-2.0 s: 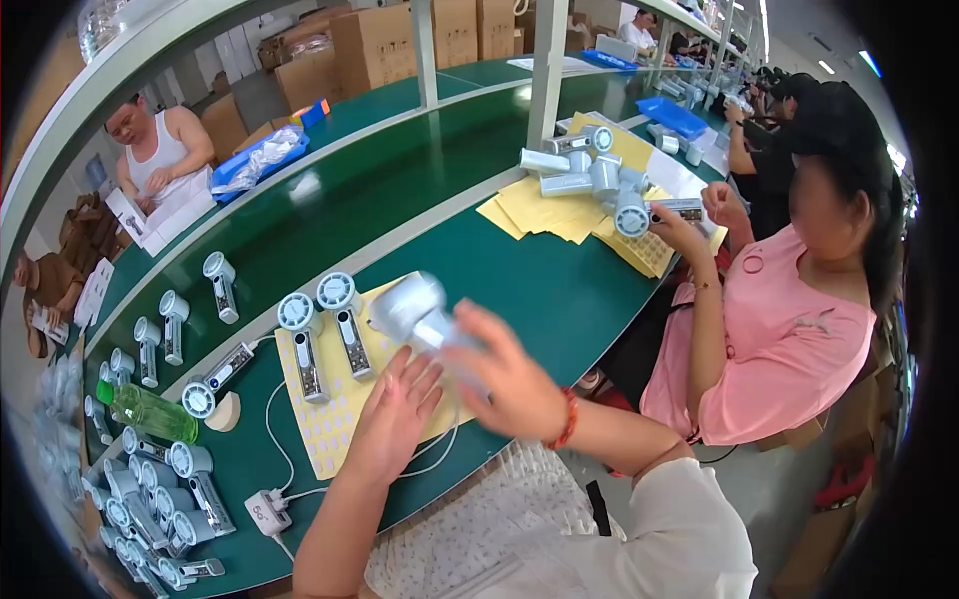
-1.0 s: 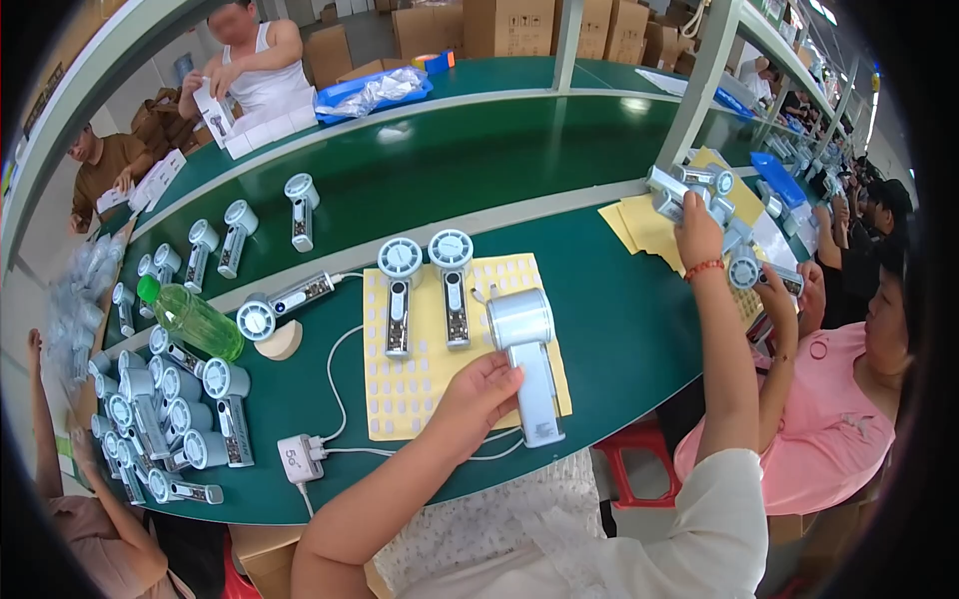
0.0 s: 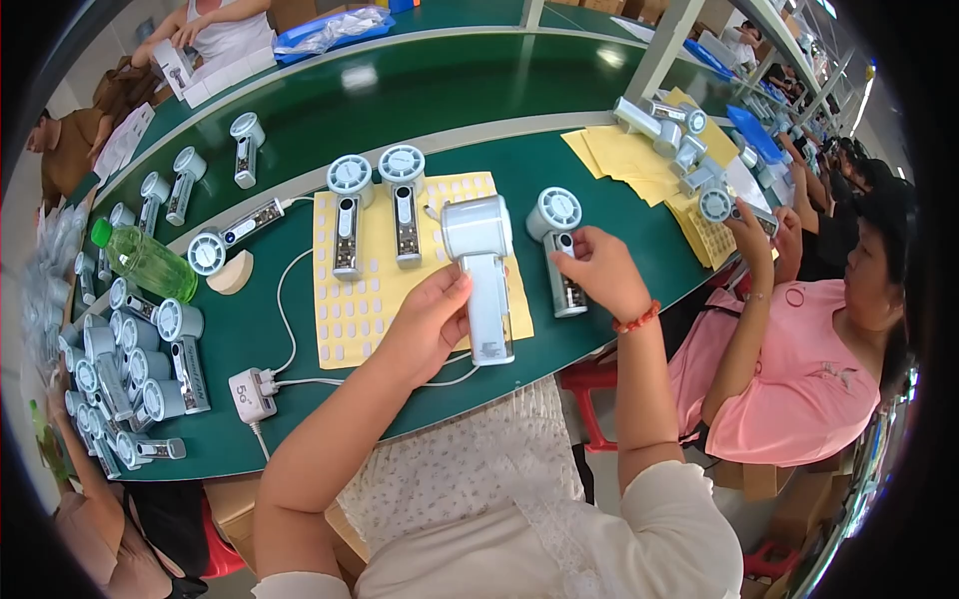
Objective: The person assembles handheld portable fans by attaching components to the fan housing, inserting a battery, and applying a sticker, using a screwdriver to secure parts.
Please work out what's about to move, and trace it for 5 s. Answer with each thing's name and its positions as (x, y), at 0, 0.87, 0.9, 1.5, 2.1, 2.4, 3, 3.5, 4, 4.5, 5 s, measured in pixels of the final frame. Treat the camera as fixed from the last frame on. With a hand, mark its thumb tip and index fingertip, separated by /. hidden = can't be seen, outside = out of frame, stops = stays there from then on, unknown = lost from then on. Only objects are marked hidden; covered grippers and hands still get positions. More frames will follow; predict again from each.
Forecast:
light blue handheld fan: (482, 270) (488, 364) (483, 374) (421, 459) (391, 355) (421, 336) (474, 196) (463, 181) (469, 190) stops
light blue handheld fan: (559, 246) (571, 351) (564, 356) (501, 436) (487, 365) (512, 349) (563, 199) (517, 181) stops
light blue handheld fan: hidden hidden hidden (651, 179) (651, 179) (651, 179) (651, 179) (651, 179) (631, 162) (470, 300) (427, 336)
left hand: (465, 274)/(489, 267) (480, 369)/(489, 329) (473, 381)/(485, 361) (416, 465)/(412, 461) (416, 391)/(389, 344) (453, 390)/(389, 336) (511, 213)/(478, 206) (481, 198)/(435, 176) (571, 239)/(542, 210) (478, 321)/(461, 291) (424, 356)/(427, 335)
right hand: (559, 256)/(572, 247) (554, 353)/(553, 312) (554, 363)/(551, 335) (509, 425)/(506, 413) (505, 366)/(465, 359) (533, 353)/(481, 345) (546, 202)/(567, 208) (529, 171)/(556, 171) (609, 208)/(636, 172) (635, 113)/(616, 127) (641, 116)/(631, 129)

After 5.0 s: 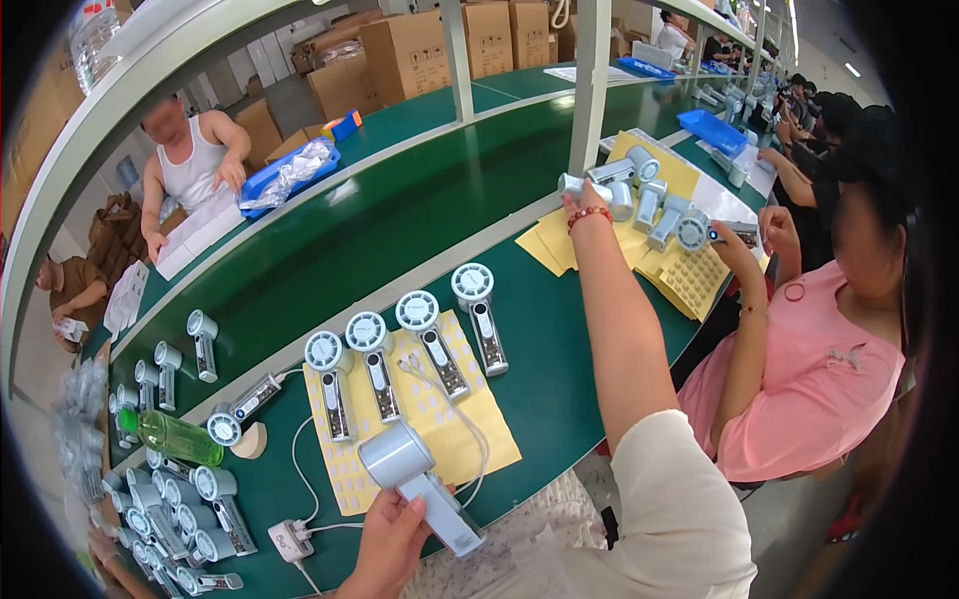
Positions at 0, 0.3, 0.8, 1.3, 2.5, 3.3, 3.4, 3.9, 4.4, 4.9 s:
light blue handheld fan: (418, 482) (407, 474) (424, 482) (421, 508) (375, 576) (378, 528) (375, 532) (297, 491) (284, 408) (303, 419)
light blue handheld fan: (593, 192) (582, 244) (508, 444) (468, 494) (479, 563) (452, 534) (463, 523) (530, 330) (515, 291) (515, 289)
light blue handheld fan: (619, 169) (619, 169) (619, 169) (619, 169) (619, 169) (619, 169) (619, 169) (619, 169) (619, 169) (599, 190)
left hand: (419, 498)/(422, 476) (412, 490)/(413, 463) (429, 495)/(431, 474) (433, 528)/(429, 500) (418, 593)/(387, 555) (405, 561)/(375, 518) (391, 559)/(388, 517) (290, 498)/(305, 480) (298, 423)/(279, 417) (299, 438)/(278, 419)
right hand: (590, 180)/(586, 195) (598, 252)/(578, 246) (527, 483)/(506, 427) (482, 510)/(468, 468) (481, 552)/(469, 535) (483, 525)/(432, 512) (496, 510)/(448, 502) (533, 320)/(560, 307) (505, 279)/(531, 268) (578, 205)/(601, 187)

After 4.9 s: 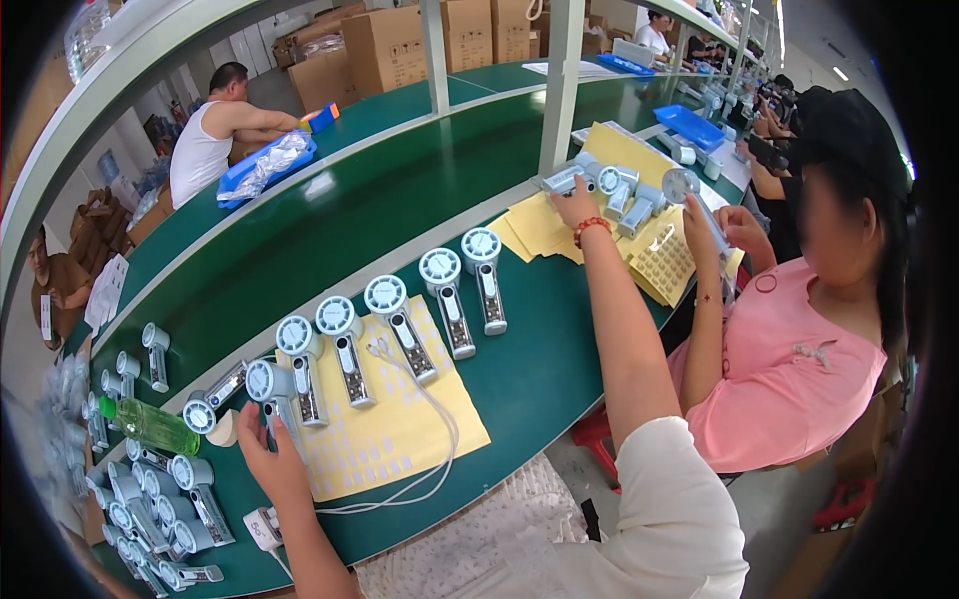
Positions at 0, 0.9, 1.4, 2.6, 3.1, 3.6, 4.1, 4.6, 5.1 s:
light blue handheld fan: (571, 178) (387, 446) (374, 466) (336, 506) (324, 520) (354, 574) (356, 598) (318, 566) (309, 552)
light blue handheld fan: (638, 211) (638, 211) (650, 203) (492, 364) (390, 494) (422, 544) (416, 568) (435, 508) (391, 514)
left hand: (273, 424)/(252, 405) (405, 486)/(405, 431) (395, 495)/(406, 458) (372, 500)/(374, 482) (371, 513)/(338, 481) (389, 551)/(350, 538) (389, 588)/outside (357, 554)/(343, 521) (374, 552)/(304, 517)
right hand: (550, 194)/(574, 176) (475, 476)/(440, 398) (633, 219)/(639, 209) (528, 371)/(505, 358) (418, 518)/(416, 477) (439, 541)/(413, 509) (449, 567)/(455, 590) (436, 531)/(423, 485) (423, 510)/(390, 499)

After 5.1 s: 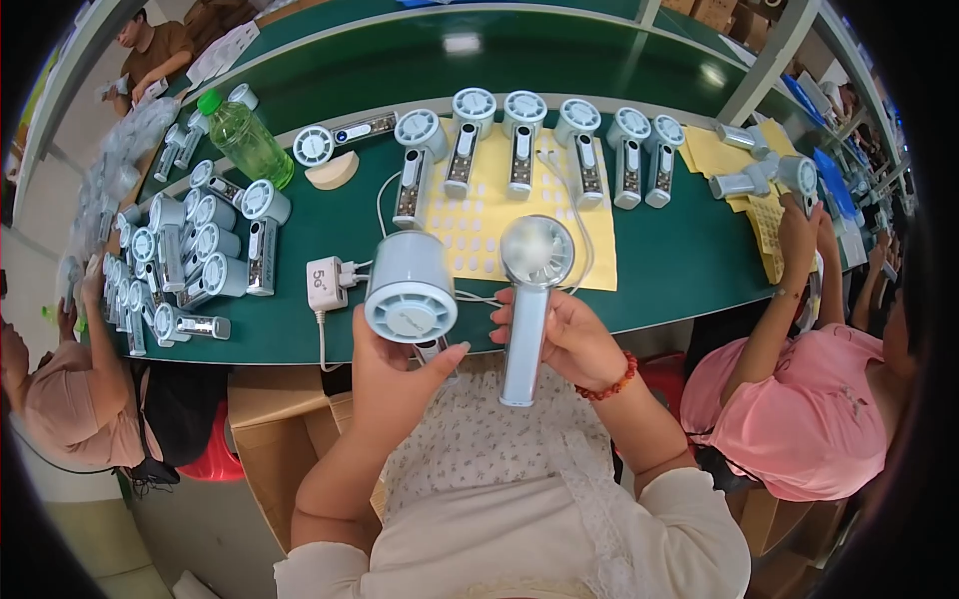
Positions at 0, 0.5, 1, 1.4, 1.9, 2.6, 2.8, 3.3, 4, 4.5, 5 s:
light blue handheld fan: (414, 302) (410, 317) (435, 276) (450, 260) (455, 267) stops
light blue handheld fan: (530, 297) (528, 313) (540, 265) (515, 256) stops
left hand: (457, 350)/(395, 281) (395, 346)/(458, 297) (455, 302)/(417, 278) (477, 286)/(438, 264) (471, 247)/(447, 206) (466, 245)/(449, 218) (458, 251)/(451, 219) (453, 248)/(451, 216) (462, 248)/(453, 218) (461, 250)/(453, 213) (412, 155)/(414, 115)
right hand: (552, 313)/(504, 297) (552, 329)/(491, 308) (533, 285)/(561, 272) (508, 268)/(538, 265) (505, 243)/(512, 195) (523, 242)/(514, 211) (520, 240)/(515, 210) (514, 243)/(521, 213) (511, 243)/(527, 214) (510, 243)/(524, 213) (509, 115)/(504, 96)

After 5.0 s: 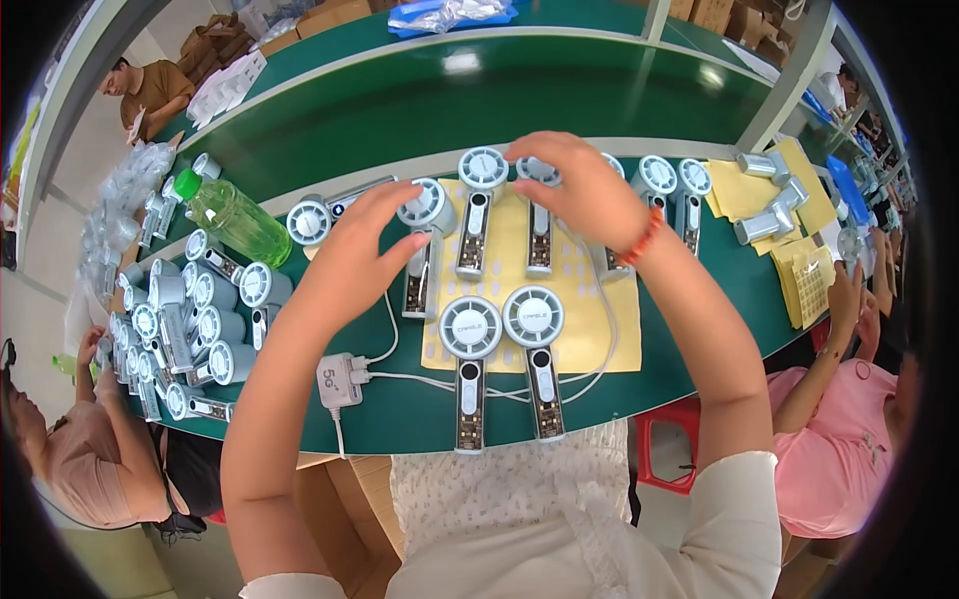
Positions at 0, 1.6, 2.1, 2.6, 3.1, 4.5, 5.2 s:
light blue handheld fan: (611, 232) (611, 232) (611, 232) (611, 232) (611, 232) (608, 206) (606, 207)
light blue handheld fan: (424, 240) (413, 249) stops
left hand: (418, 241)/(415, 192) (420, 217)/(400, 201) (421, 224)/(402, 200) (417, 228)/(411, 206) (408, 227)/(418, 206) (542, 183)/(539, 167) (543, 183)/(525, 167)
right hand: (524, 186)/(516, 160) (494, 178)/(483, 156) (490, 177)/(488, 157) (490, 177)/(491, 155) (489, 179)/(491, 157) (604, 187)/(598, 166) (608, 184)/(593, 164)

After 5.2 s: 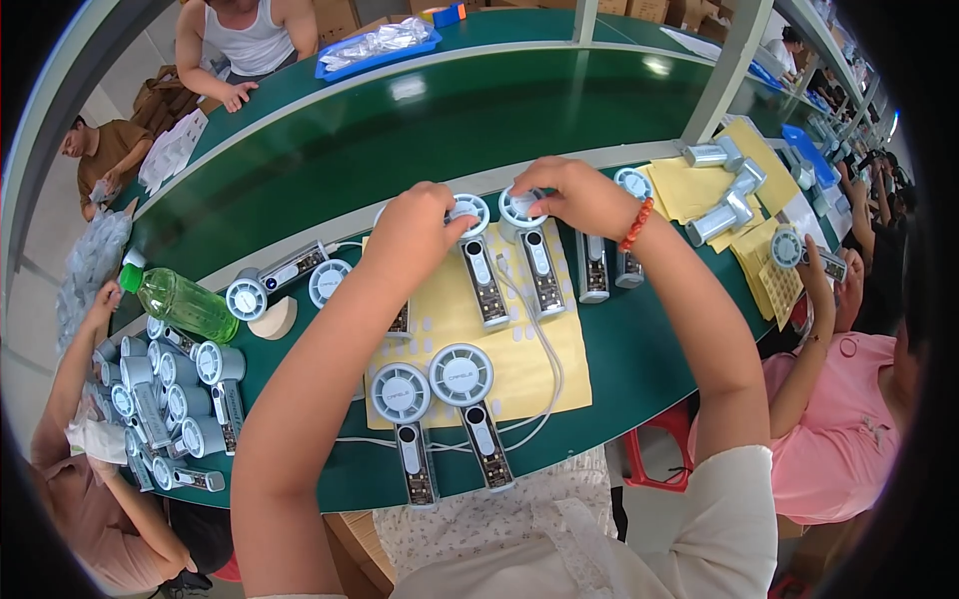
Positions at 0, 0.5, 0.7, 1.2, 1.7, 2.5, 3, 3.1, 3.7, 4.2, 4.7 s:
light blue handheld fan: (592, 259) (592, 259) (592, 259) (592, 259) (592, 259) (592, 259) (592, 259) (592, 259) (586, 222) stops
left hand: (466, 224)/(447, 210) (517, 293)/(527, 255) (529, 301)/(544, 266) (527, 301)/(545, 266) (524, 296)/(544, 265) (527, 298)/(544, 268) (538, 316)/(547, 267) (537, 316)/(545, 265) (584, 294)/(596, 268) stops
right hand: (538, 212)/(519, 193) (531, 215)/(522, 194) (526, 215)/(520, 192) (539, 210)/(519, 196) (533, 215)/(527, 196) (539, 210)/(517, 190) (539, 211)/(522, 191) (546, 201)/(529, 177) (600, 199)/(585, 182) (587, 202)/(597, 183) (595, 202)/(587, 183)

